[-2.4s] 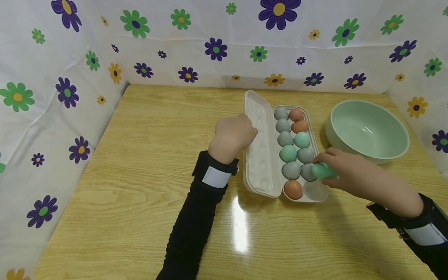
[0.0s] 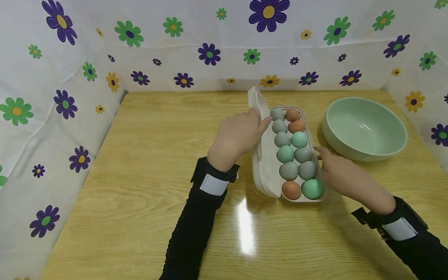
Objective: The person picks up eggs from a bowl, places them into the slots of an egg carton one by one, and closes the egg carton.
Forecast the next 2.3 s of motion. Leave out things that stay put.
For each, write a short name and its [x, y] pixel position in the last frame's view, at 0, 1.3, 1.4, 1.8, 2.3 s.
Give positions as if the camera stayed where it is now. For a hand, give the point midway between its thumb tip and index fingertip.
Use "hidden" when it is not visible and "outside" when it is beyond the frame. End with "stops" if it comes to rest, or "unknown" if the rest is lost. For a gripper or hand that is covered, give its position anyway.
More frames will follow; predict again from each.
white egg carton with hinged lid: [288, 150] [297, 151] stops
left hand: [253, 122] [303, 155] stops
right hand: [305, 155] [307, 146] [305, 146] [298, 144] [299, 142]

